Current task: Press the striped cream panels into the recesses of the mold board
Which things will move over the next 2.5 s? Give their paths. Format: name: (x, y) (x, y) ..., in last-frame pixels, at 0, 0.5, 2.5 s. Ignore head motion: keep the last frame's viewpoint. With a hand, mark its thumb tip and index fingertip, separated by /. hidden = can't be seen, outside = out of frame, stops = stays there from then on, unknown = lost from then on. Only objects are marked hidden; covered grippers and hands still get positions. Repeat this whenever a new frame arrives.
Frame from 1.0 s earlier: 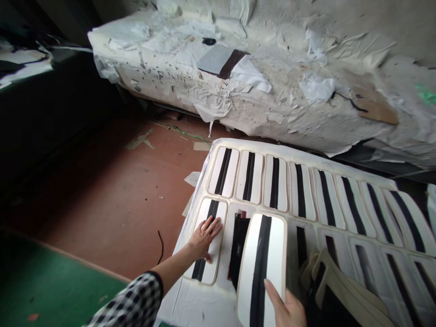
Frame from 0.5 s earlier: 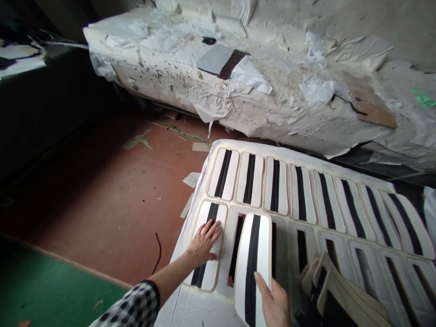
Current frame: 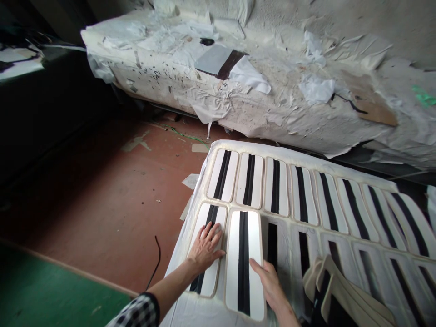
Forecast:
cream panel with black stripe: (245, 262) (240, 258) (256, 268)
stack of cream and black panels: (343, 298) (343, 298) outside
left hand: (226, 252)/(221, 232) (226, 251)/(222, 233) (270, 266)/(262, 239)
right hand: (250, 258)/(247, 261) (246, 253)/(245, 257) (365, 326)/(354, 283)

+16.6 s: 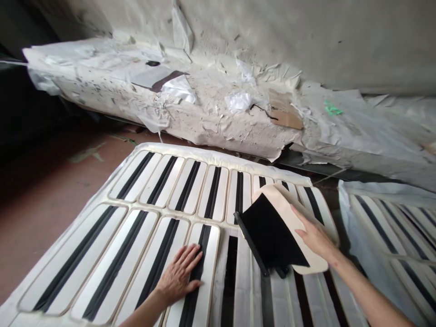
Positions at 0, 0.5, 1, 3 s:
cream panel with black stripe: (279, 233) (257, 249) (233, 267) (239, 289)
left hand: (200, 282)/(203, 253) (206, 274)/(206, 245) (201, 263)/(207, 243) (215, 262)/(210, 240)

